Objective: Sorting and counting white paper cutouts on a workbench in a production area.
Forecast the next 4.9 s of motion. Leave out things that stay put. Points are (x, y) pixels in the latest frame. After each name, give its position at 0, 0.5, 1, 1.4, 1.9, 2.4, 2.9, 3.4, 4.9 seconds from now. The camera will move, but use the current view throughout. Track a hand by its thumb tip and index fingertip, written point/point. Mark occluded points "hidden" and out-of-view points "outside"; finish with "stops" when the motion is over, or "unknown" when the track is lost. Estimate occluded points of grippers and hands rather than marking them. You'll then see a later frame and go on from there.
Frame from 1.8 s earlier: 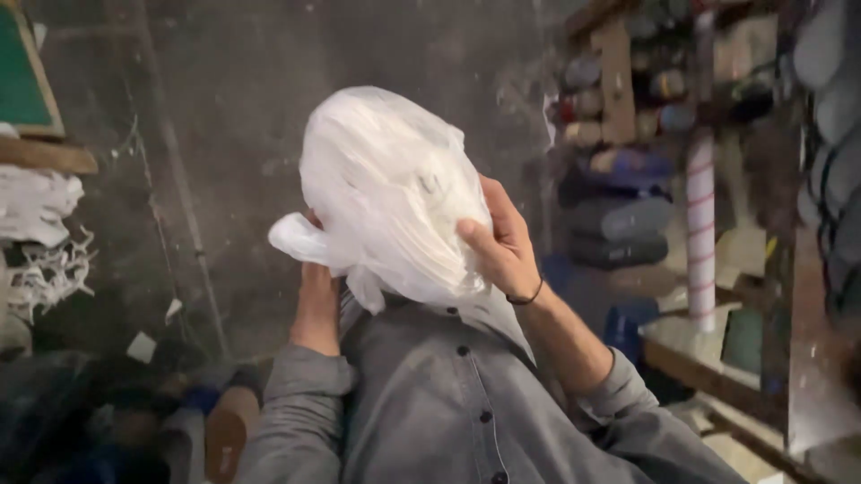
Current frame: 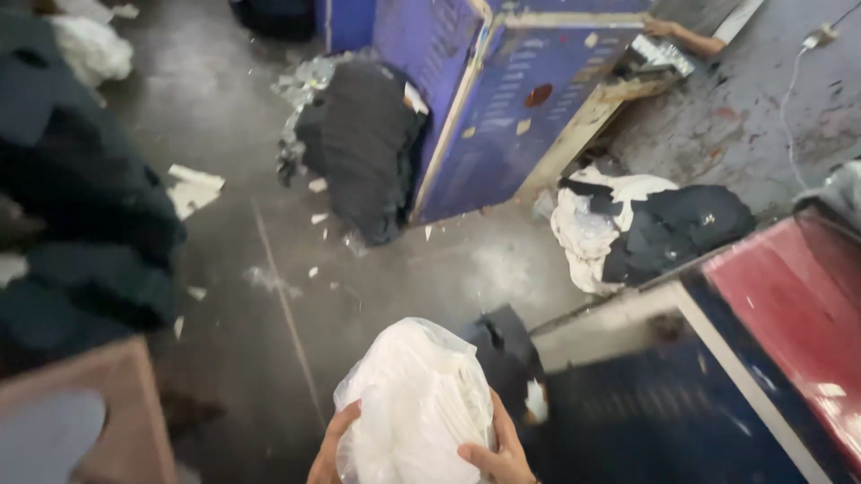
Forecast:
translucent white plastic bag: (414, 403) (302, 157) (228, 29) outside outside outside outside outside outside
left hand: (364, 440)/(366, 406) (259, 172)/(277, 175) (196, 24)/(213, 39) outside outside outside outside outside outside
right hand: (463, 447)/(472, 382) (328, 137)/(341, 130) (249, 6)/(255, 9) outside outside outside outside outside outside

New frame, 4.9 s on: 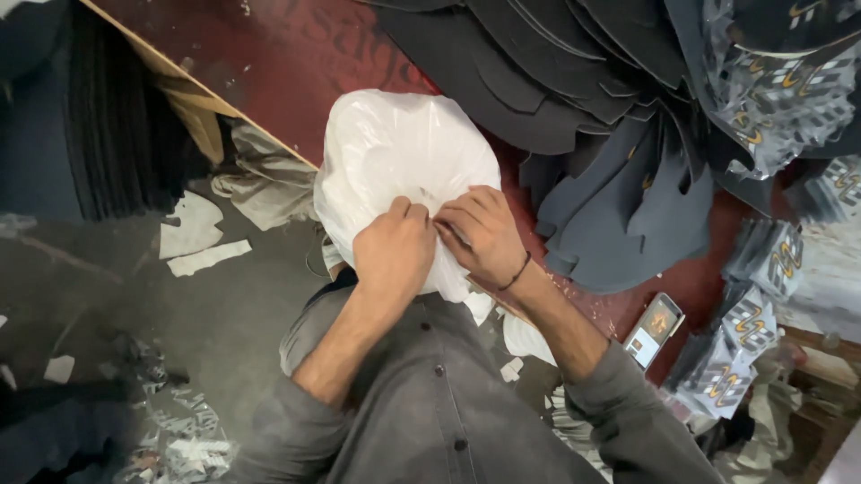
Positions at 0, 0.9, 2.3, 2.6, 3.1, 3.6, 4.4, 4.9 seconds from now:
translucent white plastic bag: (406, 168) (401, 174) (400, 165) (400, 169) (401, 170) (401, 169) (409, 183) (409, 189)
left hand: (427, 220)/(420, 222) (427, 235)/(425, 229) (418, 223)/(416, 219) (430, 225)/(424, 220) (428, 225)/(424, 226) (427, 226)/(423, 226) (410, 215)/(404, 211) (399, 218)/(394, 220)
right hand: (439, 230)/(440, 216) (445, 231)/(445, 223) (444, 226)/(441, 218) (447, 227)/(446, 219) (449, 229)/(449, 213) (454, 228)/(449, 211) (508, 211)/(505, 209) (512, 225)/(511, 216)

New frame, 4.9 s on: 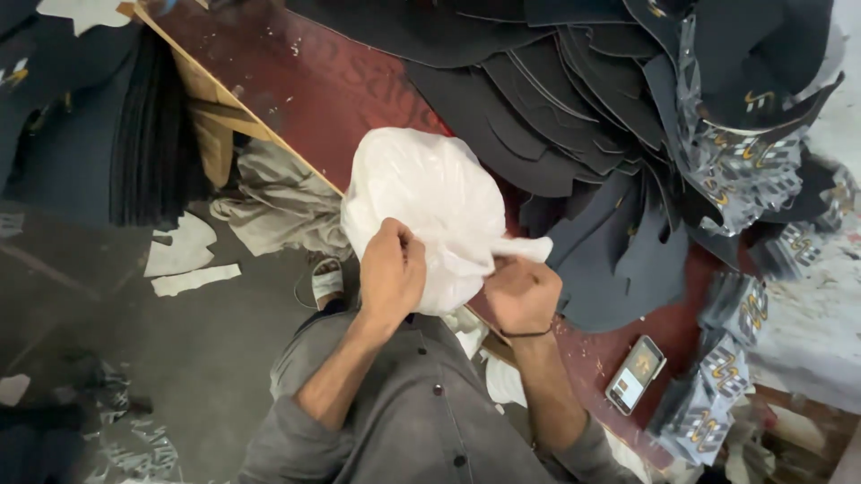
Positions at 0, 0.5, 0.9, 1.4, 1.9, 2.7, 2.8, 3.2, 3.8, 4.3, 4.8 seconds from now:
translucent white plastic bag: (425, 212) (421, 210) (411, 200) (428, 203) (425, 204) (419, 206) (425, 200) (433, 199) (459, 236) (447, 235) (416, 168)
large stack of white paper cutouts: hidden hidden hidden hidden hidden hidden hidden (398, 186) (421, 235) (473, 269) (799, 132)
left hand: (415, 237)/(409, 239) (430, 284)/(427, 266) (467, 287)/(450, 269) (410, 368)/(430, 338) (445, 292)/(443, 275) (367, 211)/(364, 172) (362, 227)/(369, 158) (364, 170)/(334, 171) (356, 215)/(381, 209) (339, 211)/(349, 221) (312, 107)/(291, 76)
right hand: (516, 252)/(515, 244) (498, 188)/(487, 179) (479, 202)/(468, 191) (545, 110)/(542, 103) (482, 231)/(476, 208) (504, 240)/(482, 192) (461, 250)/(442, 218) (399, 198)/(389, 121) (452, 255)/(396, 187) (496, 286)/(513, 225) (585, 187)/(664, 152)

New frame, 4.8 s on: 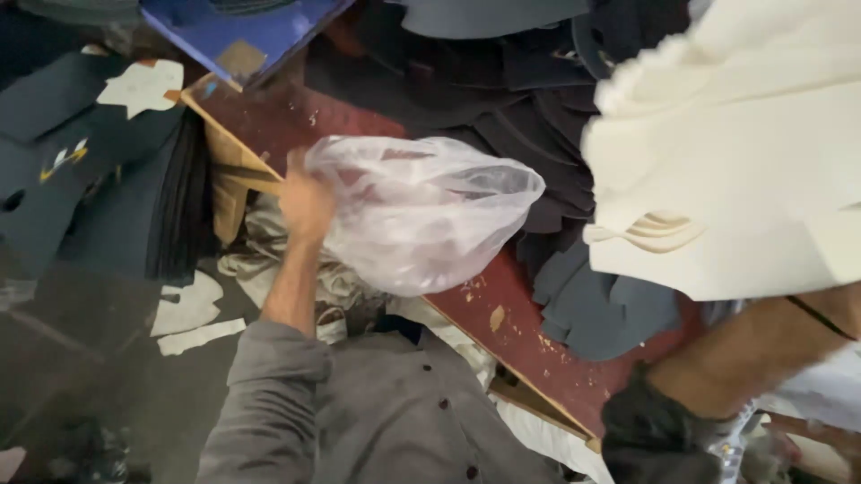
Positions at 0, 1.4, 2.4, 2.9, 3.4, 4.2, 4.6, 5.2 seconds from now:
translucent white plastic bag: (420, 211) (402, 139) stops
large stack of white paper cutouts: (727, 161) (431, 219) (438, 236) stops
small bunch of white paper cutouts: hidden hidden (343, 428) (347, 346) (276, 408) (353, 346) (293, 395) (309, 353)
single white paper cutout: hidden hidden (484, 253) (392, 358) hidden hidden hidden hidden
single white paper cutout: hidden hidden hidden hidden hidden hidden (476, 241) (357, 319)
left hand: (327, 163)/(309, 138) (398, 291)/(368, 266) (342, 472)/(364, 417) (346, 369)/(347, 327) (280, 440)/(260, 351) (355, 374)/(344, 326) (300, 416)/(269, 334) (321, 376)/(317, 320)
right hand: (567, 214)/(625, 181) (424, 284)/(430, 249) (463, 260)/(468, 254) (404, 404)/(402, 370) (573, 248)/(561, 244) (469, 304)/(469, 275) (480, 271)/(470, 254) (429, 297)/(427, 273)

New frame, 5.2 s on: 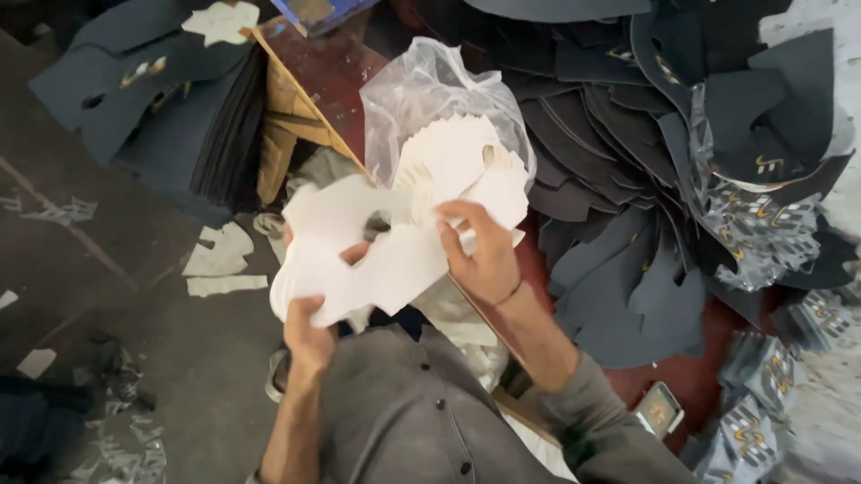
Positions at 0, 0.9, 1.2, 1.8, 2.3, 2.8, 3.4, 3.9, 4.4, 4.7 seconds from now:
small bunch of white paper cutouts: (316, 276) (336, 279) (330, 289) (303, 292) (347, 273) (323, 298) (286, 297) (325, 277) (324, 287) (314, 286)
single white paper cutout: hidden (487, 192) (569, 156) hidden hidden hidden hidden hidden hidden hidden
single white paper cutout: hidden hidden hidden hidden hidden hidden hidden hidden (505, 173) (602, 162)
left hand: (323, 296)/(330, 251) (337, 316)/(316, 237) (341, 316)/(320, 242) (272, 315)/(268, 250) (331, 318)/(314, 252) (309, 316)/(287, 244) (278, 320)/(253, 244) (308, 308)/(296, 243) (302, 305)/(285, 238) (315, 305)/(287, 234)
right hand: (437, 237)/(438, 213) (505, 180)/(496, 185) (584, 167)/(579, 170) (480, 227)/(476, 204) (382, 317)/(372, 283) (535, 186)/(533, 182) (491, 239)/(483, 215) (428, 236)/(429, 228) (554, 179)/(549, 183) (603, 186)/(595, 162)

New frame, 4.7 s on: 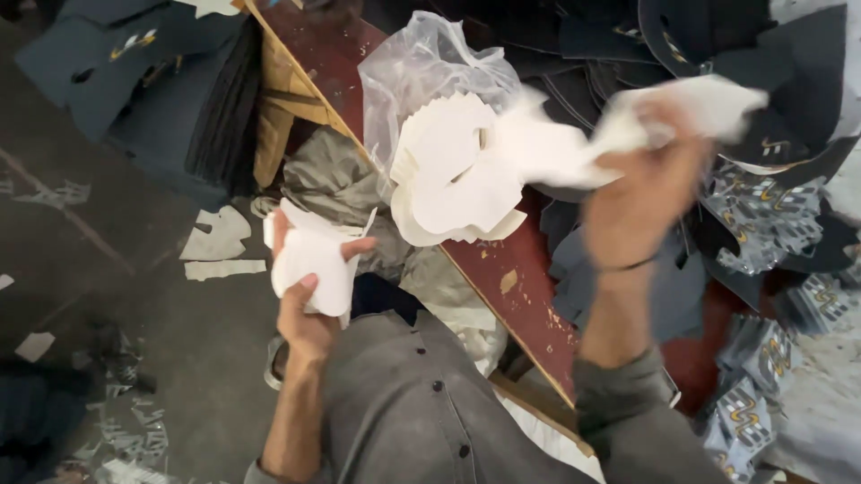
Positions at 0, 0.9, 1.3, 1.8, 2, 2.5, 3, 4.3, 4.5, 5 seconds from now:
small bunch of white paper cutouts: (313, 262) (348, 256) (259, 289) (311, 282) (286, 281) (283, 277) (347, 275) (333, 266) (330, 276) (266, 266)
single white paper cutout: hidden hidden hidden hidden hidden hidden hidden (474, 177) (356, 221) hidden
left hand: (315, 281)/(285, 209) (336, 288)/(306, 223) (267, 301)/(216, 229) (312, 308)/(295, 231) (298, 301)/(259, 232) (276, 294)/(240, 236) (330, 283)/(338, 242) (339, 272)/(309, 224) (320, 287)/(295, 232) (242, 295)/(229, 232)
right hand: (612, 160)/(605, 133) (380, 297)/(381, 279) (510, 218)/(492, 201) (432, 216)/(434, 187) (518, 168)/(510, 168) (442, 232)/(437, 207) (418, 225)/(422, 204) (435, 239)/(423, 224) (420, 237)/(423, 237) (573, 166)/(563, 157)

